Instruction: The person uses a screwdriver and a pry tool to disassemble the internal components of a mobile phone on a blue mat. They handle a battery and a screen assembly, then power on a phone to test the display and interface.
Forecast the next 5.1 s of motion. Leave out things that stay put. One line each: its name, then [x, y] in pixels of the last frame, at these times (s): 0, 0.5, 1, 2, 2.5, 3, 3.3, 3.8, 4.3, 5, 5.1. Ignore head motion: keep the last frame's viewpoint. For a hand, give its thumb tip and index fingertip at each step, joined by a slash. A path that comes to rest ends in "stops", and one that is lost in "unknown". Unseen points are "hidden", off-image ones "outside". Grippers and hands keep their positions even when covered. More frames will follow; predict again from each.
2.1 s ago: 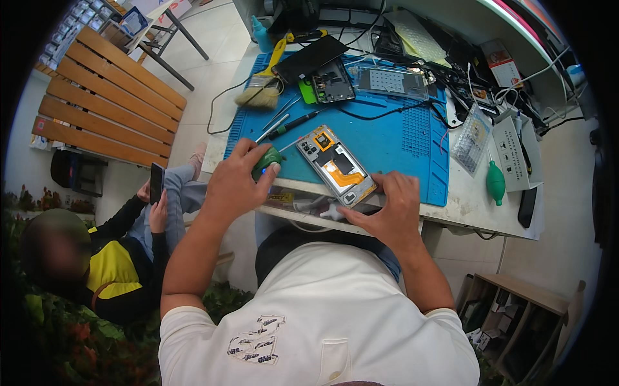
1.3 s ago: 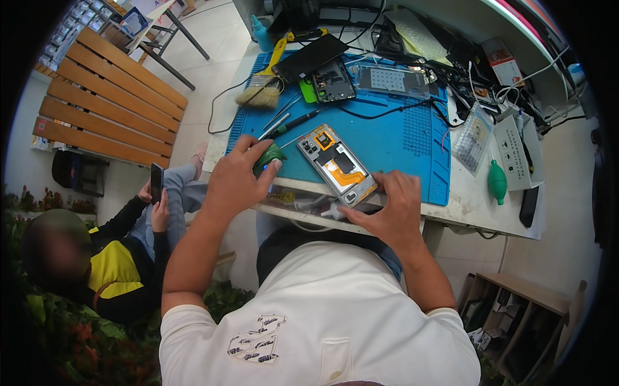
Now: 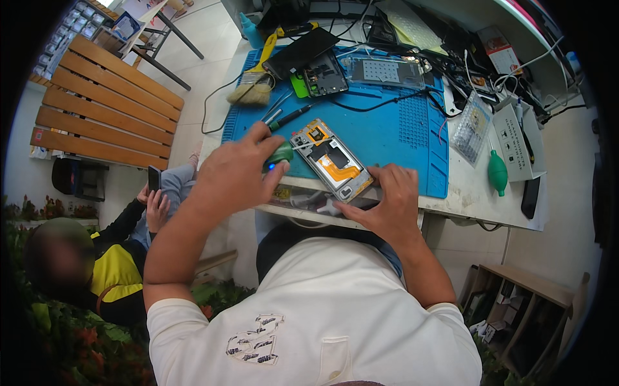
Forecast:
green electric rotary tool: [275, 157] [254, 153] [241, 186] [243, 179] [238, 174] [234, 178] [235, 179] [242, 183] [240, 181] [245, 189] [250, 198]
left hand: [283, 167]/[278, 142] [265, 158]/[257, 136] [251, 188]/[243, 167] [255, 182]/[247, 161] [249, 175]/[240, 154] [244, 180]/[236, 157] [245, 179]/[236, 159] [252, 185]/[244, 165] [251, 180]/[242, 161] [257, 192]/[248, 170] [263, 202]/[255, 181]
right hand: [339, 206]/[370, 173] [341, 204]/[370, 172] [342, 204]/[371, 173] [342, 203]/[372, 173] [348, 226]/[367, 180] outside outside unknown

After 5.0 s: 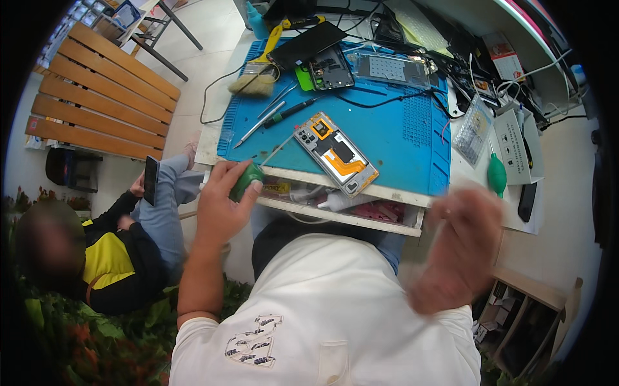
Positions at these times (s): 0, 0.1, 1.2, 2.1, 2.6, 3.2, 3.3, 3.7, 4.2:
green electric rotary tool: [245, 181] [250, 191] [280, 229] [274, 226] [268, 216] [262, 176] [266, 170] [270, 171] [276, 180]
left hand: [256, 185]/[248, 163] [262, 196]/[255, 174] [289, 235]/[286, 210] [283, 233]/[280, 207] [278, 226]/[275, 196] [261, 193]/[275, 162] [262, 183]/[283, 155] [266, 185]/[288, 159] [269, 192]/[291, 165]
right hand: [375, 273]/[435, 195] [347, 209]/[383, 153] [348, 198]/[372, 162] stops

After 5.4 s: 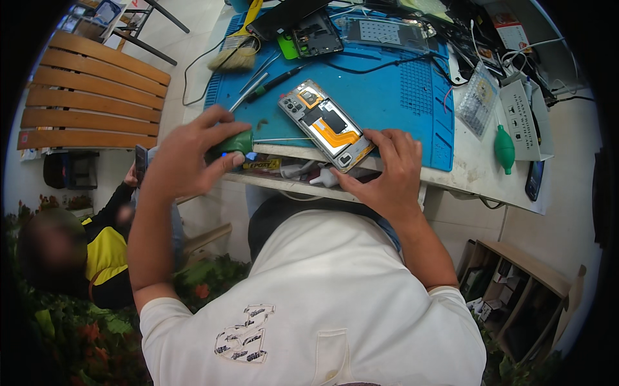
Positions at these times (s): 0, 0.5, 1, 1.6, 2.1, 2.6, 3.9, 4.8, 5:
green electric rotary tool: [232, 145] [259, 196] [259, 192] [258, 193] [258, 194] [258, 195] [246, 143] [259, 121] [267, 114]
left hand: [235, 158]/[244, 125] [269, 203]/[264, 175] stops

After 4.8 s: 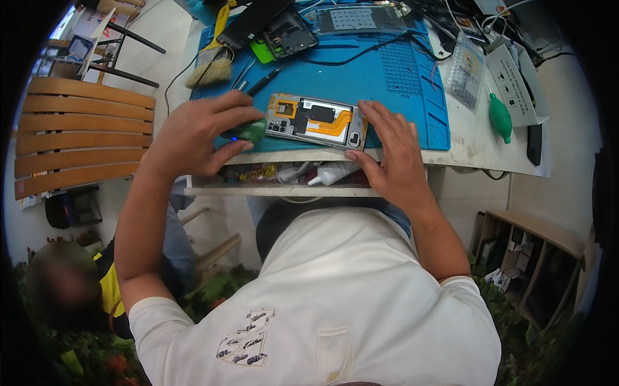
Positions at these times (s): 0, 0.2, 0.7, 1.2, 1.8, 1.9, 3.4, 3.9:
green electric rotary tool: [245, 132] [252, 124] [258, 119] [252, 116] [251, 117] [256, 117] [255, 190] [261, 200]
left hand: [241, 146]/[258, 116] [245, 139]/[265, 110] [249, 133]/[272, 105] [246, 131]/[271, 102] [247, 132]/[270, 102] [251, 132]/[273, 103] [267, 196]/[256, 172] [275, 204]/[263, 182]
right hand: [353, 154]/[363, 105] [353, 154]/[363, 105] [354, 155]/[363, 107] [353, 155]/[363, 107] [352, 155]/[362, 107] [352, 154]/[363, 107] [337, 143]/[357, 104] [349, 157]/[356, 105]

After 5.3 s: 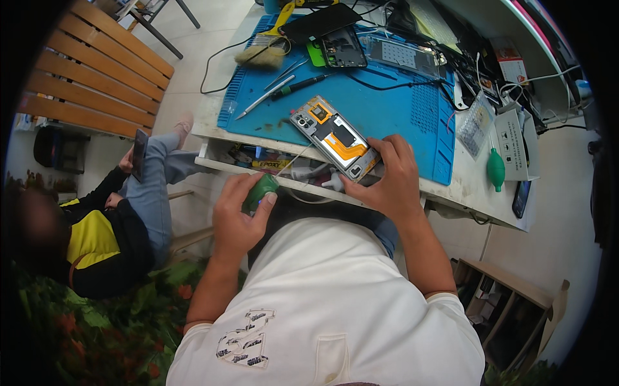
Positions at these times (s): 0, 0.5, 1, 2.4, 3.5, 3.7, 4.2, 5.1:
green electric rotary tool: [259, 192] [253, 185] [256, 186] [238, 169] [243, 167] [252, 174] [254, 177] [228, 100]
left hand: [272, 195]/[262, 175] [266, 191]/[256, 171] [269, 193]/[259, 171] [256, 180]/[243, 159] [256, 184]/[244, 159] [261, 189]/[251, 165] [263, 192]/[253, 168] [236, 114]/[231, 87]

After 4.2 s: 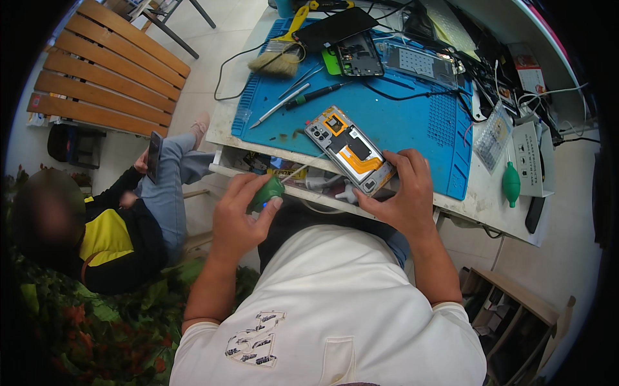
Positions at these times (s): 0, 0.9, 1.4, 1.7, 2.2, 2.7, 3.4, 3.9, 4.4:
opened phone with orange flex cable: [350, 151] [356, 147] [362, 149] [361, 149] [362, 149] [365, 148] stops
green electric rotary tool: [265, 195] [242, 113] [257, 97] [247, 106] stops
silver precision knife: [280, 104] [280, 104] [280, 104] [292, 100] [262, 93] [303, 128] [342, 106] [345, 98] [353, 108]
left hand: [276, 201]/[267, 176] [250, 121]/[245, 94] [266, 114]/[261, 92] [272, 122]/[274, 111] [257, 112]/[263, 107] [321, 139]/[323, 134] [354, 133]/[347, 110] [357, 133]/[350, 109] [362, 136]/[354, 114]
right hand: [363, 191]/[387, 155] [375, 187]/[397, 147] [376, 192]/[404, 149] [378, 194]/[403, 150] [379, 191]/[401, 151] [383, 189]/[402, 148] [390, 190]/[410, 145] stops

